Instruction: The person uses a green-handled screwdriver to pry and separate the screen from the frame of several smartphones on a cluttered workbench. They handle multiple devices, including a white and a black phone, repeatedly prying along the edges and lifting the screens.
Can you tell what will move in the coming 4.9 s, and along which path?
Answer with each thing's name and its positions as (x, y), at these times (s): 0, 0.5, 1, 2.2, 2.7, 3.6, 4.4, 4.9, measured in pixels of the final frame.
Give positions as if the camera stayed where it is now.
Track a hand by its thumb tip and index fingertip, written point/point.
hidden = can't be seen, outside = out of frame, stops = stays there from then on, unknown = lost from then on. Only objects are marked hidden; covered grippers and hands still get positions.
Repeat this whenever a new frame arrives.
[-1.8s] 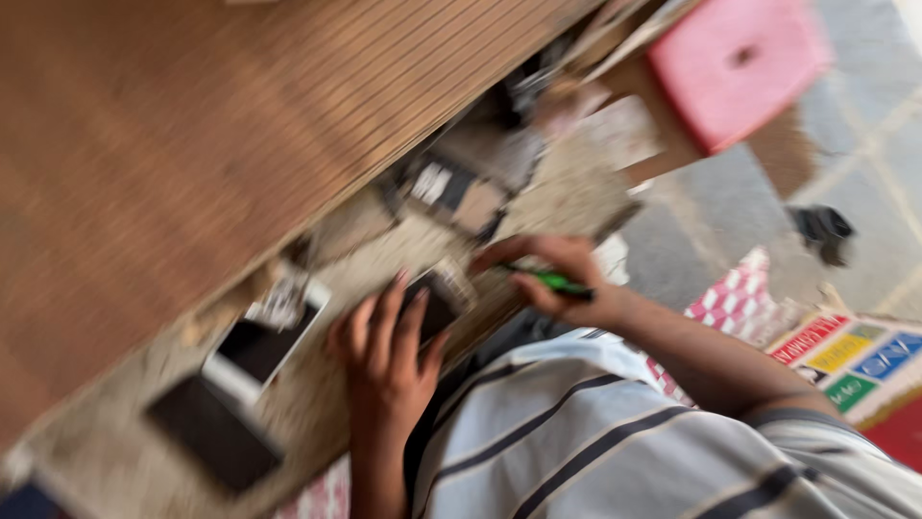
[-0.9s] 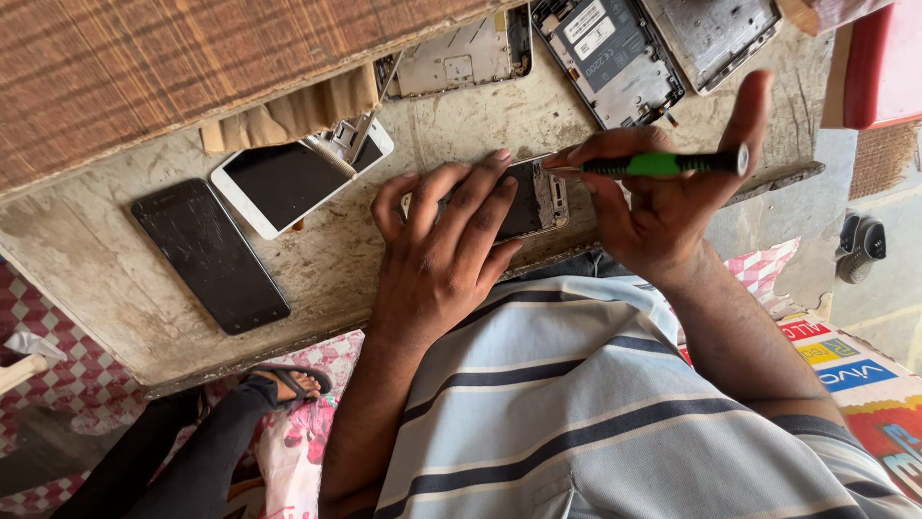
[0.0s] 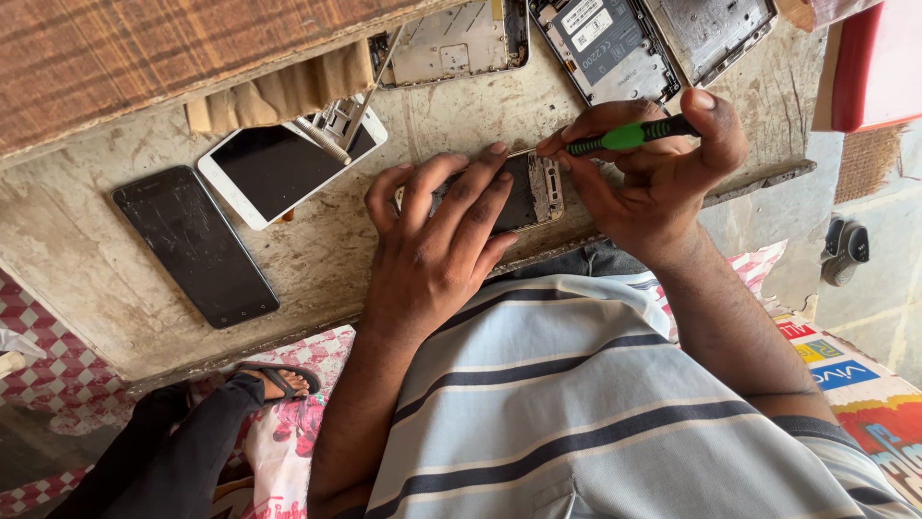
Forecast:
green-handled screwdriver: (621, 137) (610, 142) (610, 131) (600, 135) (605, 127) (597, 140) stops
right hand: (572, 157)/(686, 113) (560, 161)/(655, 112) (562, 149)/(669, 89) (558, 158)/(651, 100) (558, 150)/(660, 78) (553, 161)/(638, 116) (556, 158)/(660, 99) (557, 158)/(647, 116)

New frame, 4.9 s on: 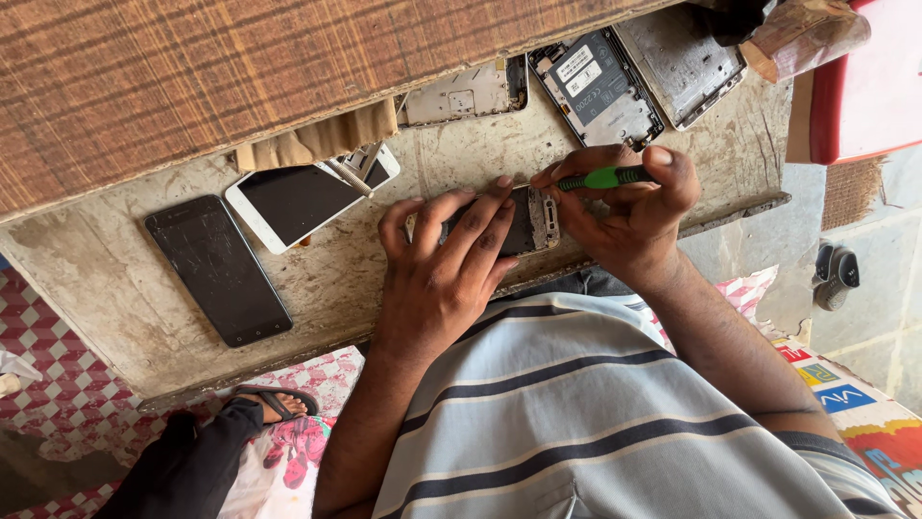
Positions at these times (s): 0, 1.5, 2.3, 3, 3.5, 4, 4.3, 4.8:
right hand: (562, 192)/(640, 160) (556, 192)/(631, 152) (554, 194)/(624, 149) (557, 197)/(632, 142) (560, 198)/(630, 156) (560, 194)/(633, 149) (555, 192)/(632, 148) (554, 193)/(633, 139)

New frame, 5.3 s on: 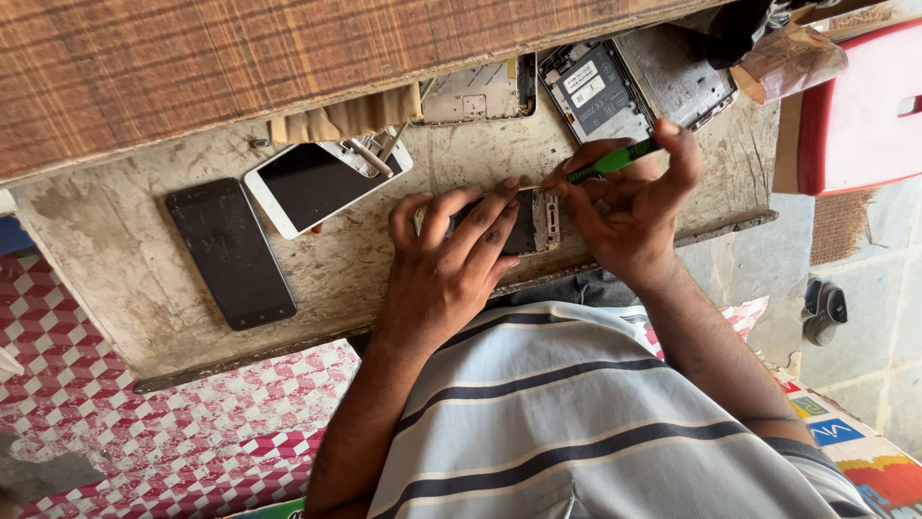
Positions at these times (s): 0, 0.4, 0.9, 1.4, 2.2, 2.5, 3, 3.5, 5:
green-handled screwdriver: (609, 161) (602, 172) (608, 166) (604, 174) (599, 171) (598, 167) (595, 168) (597, 171) (597, 189)
right hand: (570, 184)/(648, 133) (566, 193)/(639, 145) (568, 189)/(646, 136) (567, 197)/(639, 151) (565, 192)/(632, 140) (561, 194)/(631, 138) (561, 194)/(629, 136) (563, 197)/(633, 141) (564, 198)/(629, 180)

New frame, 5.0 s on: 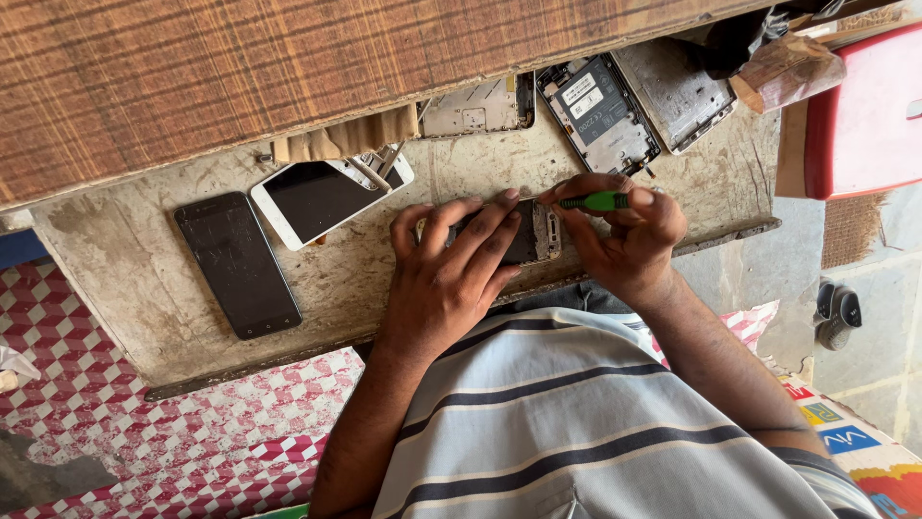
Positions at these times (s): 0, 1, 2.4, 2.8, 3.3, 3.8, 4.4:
green-handled screwdriver: (596, 202) (598, 189) (600, 199) (636, 185) (652, 202) (640, 222) (647, 204)
white and gold phone frame: (488, 235) (483, 238) (482, 243) (486, 245) (472, 244) stops
left hand: (517, 273)/(513, 215) (511, 277)/(505, 216) (503, 283)/(494, 227) (513, 286)/(496, 228) (503, 265)/(473, 220) (363, 211)/(328, 191) (366, 206)/(359, 197)
right hand: (566, 209)/(627, 195) (561, 204)/(628, 172) (568, 218)/(649, 178) (589, 205)/(717, 173) (601, 214)/(747, 196) (592, 229)/(719, 224) (599, 216)/(735, 206)

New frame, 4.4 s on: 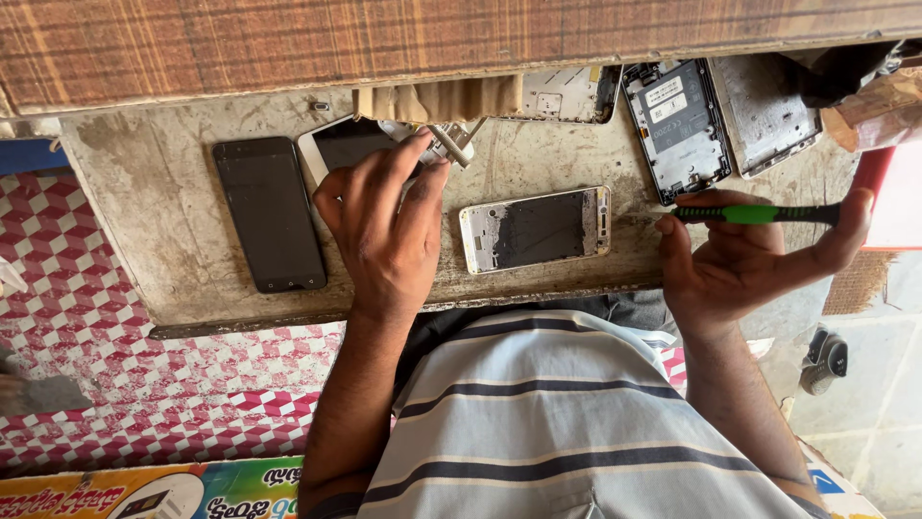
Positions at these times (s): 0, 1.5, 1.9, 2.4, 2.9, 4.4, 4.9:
green-handled screwdriver: (743, 213) (754, 200) (749, 226) (732, 248) (741, 246) (713, 221) (619, 219)
black phone screen assembly: (269, 215) (269, 215) (269, 215) (269, 215) (270, 260) (281, 236) hidden
left hand: (441, 174)/(439, 164) (461, 171)/(443, 155) (469, 178)/(450, 159) (346, 231)/(248, 205) (269, 283)/(272, 231) (235, 282)/(193, 254) unknown
right hand: (679, 219)/(855, 230) (701, 177)/(770, 163) (728, 185)/(737, 176) (729, 197)/(728, 188) (741, 204)/(738, 191) (695, 196)/(740, 191) (591, 226)/(631, 203)

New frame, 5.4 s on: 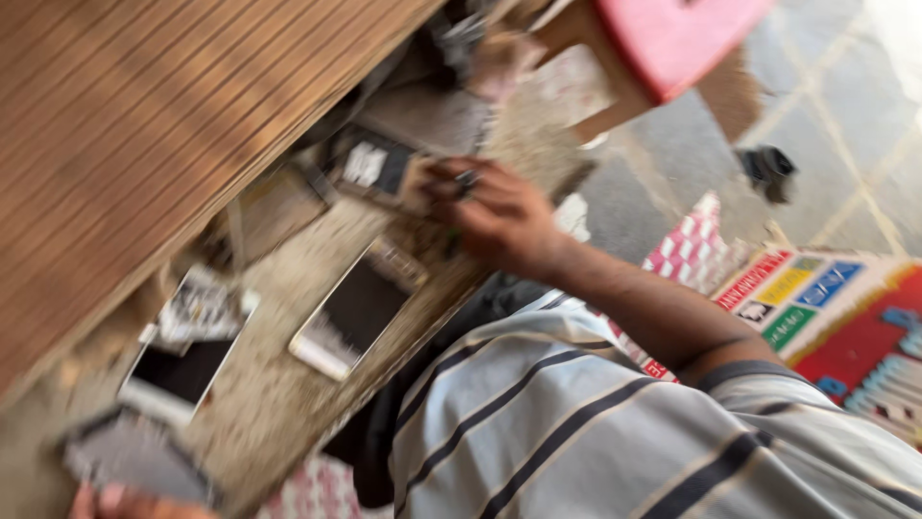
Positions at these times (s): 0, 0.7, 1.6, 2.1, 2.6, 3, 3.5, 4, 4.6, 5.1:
green-handled screwdriver: (455, 216) (465, 217) (446, 227) (435, 218) (442, 218) (454, 209) (460, 199) (475, 200) (488, 198) (477, 200)
white and gold phone frame: (359, 307) (359, 307) (359, 307) (359, 307) (359, 307) (359, 307) (359, 307) (350, 287) (352, 296) (326, 309)
right hand: (456, 225)/(437, 209) (444, 193)/(437, 187) (423, 226)/(412, 208) (430, 217)/(410, 196) (422, 209)/(410, 192) (432, 191)/(416, 178) (433, 180)/(427, 173) (445, 184)/(444, 177) (458, 183)/(461, 177) (452, 185)/(454, 178)

